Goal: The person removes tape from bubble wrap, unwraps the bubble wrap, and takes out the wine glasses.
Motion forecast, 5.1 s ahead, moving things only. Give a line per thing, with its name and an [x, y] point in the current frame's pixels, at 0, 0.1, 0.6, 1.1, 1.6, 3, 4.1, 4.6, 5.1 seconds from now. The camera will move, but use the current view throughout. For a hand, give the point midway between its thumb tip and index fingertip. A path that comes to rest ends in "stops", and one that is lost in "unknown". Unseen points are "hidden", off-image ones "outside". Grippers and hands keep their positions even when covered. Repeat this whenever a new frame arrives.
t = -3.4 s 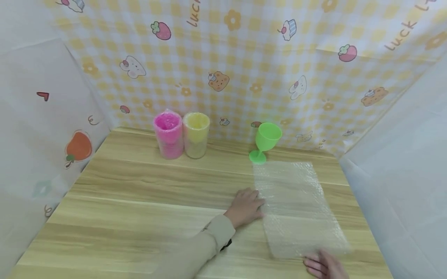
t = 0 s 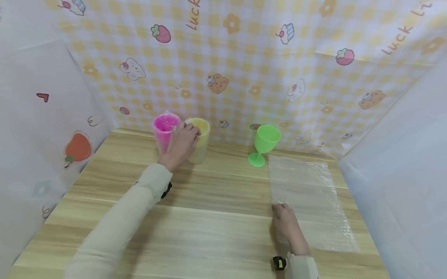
yellow plastic wine glass: [198, 139] [200, 143] [215, 167] [221, 186] [220, 199] [217, 212] [220, 213] stops
clear bubble wrap sheet: [198, 144] [200, 148] [214, 173] [218, 191] [217, 204] [216, 219] [220, 220] stops
left hand: [197, 136] [199, 139] [214, 156] [209, 172] [207, 181] [218, 197] [222, 196] stops
right hand: [274, 213] [273, 213] [240, 188] [220, 187] [240, 180] [228, 199] [222, 202] [229, 202] [225, 200]

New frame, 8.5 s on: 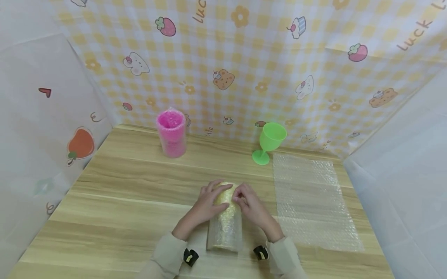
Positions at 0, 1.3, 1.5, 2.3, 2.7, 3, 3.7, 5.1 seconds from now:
left hand: [228, 196] [235, 195] [235, 195] [235, 195] [232, 194] [231, 194] [233, 195] [216, 192]

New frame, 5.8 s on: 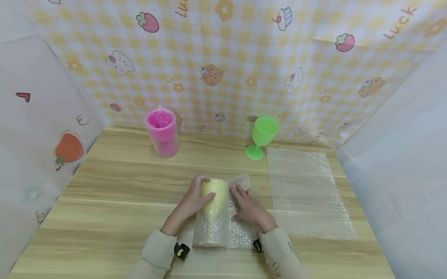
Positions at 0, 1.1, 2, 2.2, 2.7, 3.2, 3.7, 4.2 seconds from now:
yellow plastic wine glass: [212, 208] [204, 208] [207, 209] [207, 209] [201, 209] [193, 209] [183, 210] [219, 215]
clear bubble wrap sheet: [221, 214] [217, 215] [219, 214] [218, 214] [216, 214] [211, 213] [203, 213] [201, 213]
left hand: [208, 188] [193, 188] [214, 184] [212, 181] [196, 177] [173, 178] [156, 182] [153, 189]

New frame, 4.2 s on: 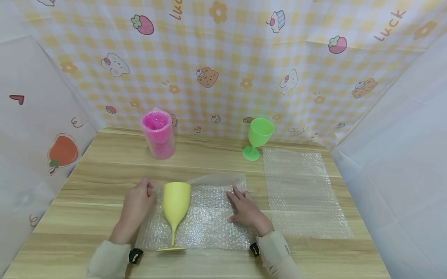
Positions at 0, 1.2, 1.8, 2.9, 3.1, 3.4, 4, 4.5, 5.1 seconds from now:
yellow plastic wine glass: [175, 212] [175, 212] [175, 212] [175, 212] [175, 212] [218, 214] [218, 196] [214, 164] [232, 148]
left hand: [149, 191] [174, 191] [172, 216] [177, 215] [196, 223] [212, 243] [219, 222] [220, 167] [224, 158]
right hand: [225, 207] [225, 207] [227, 210] [230, 221] stops

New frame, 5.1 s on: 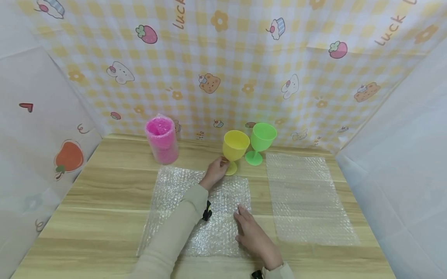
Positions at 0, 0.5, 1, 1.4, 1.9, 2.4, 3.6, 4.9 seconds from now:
yellow plastic wine glass: [235, 152] [234, 152] [237, 149] [237, 144] stops
clear bubble wrap sheet: [200, 211] [200, 211] [200, 211] [200, 211] [200, 211] [200, 211] [201, 211] [208, 215]
left hand: [226, 162] [225, 176] [226, 175] [226, 171] [225, 169] [225, 168] [145, 230] [148, 206]

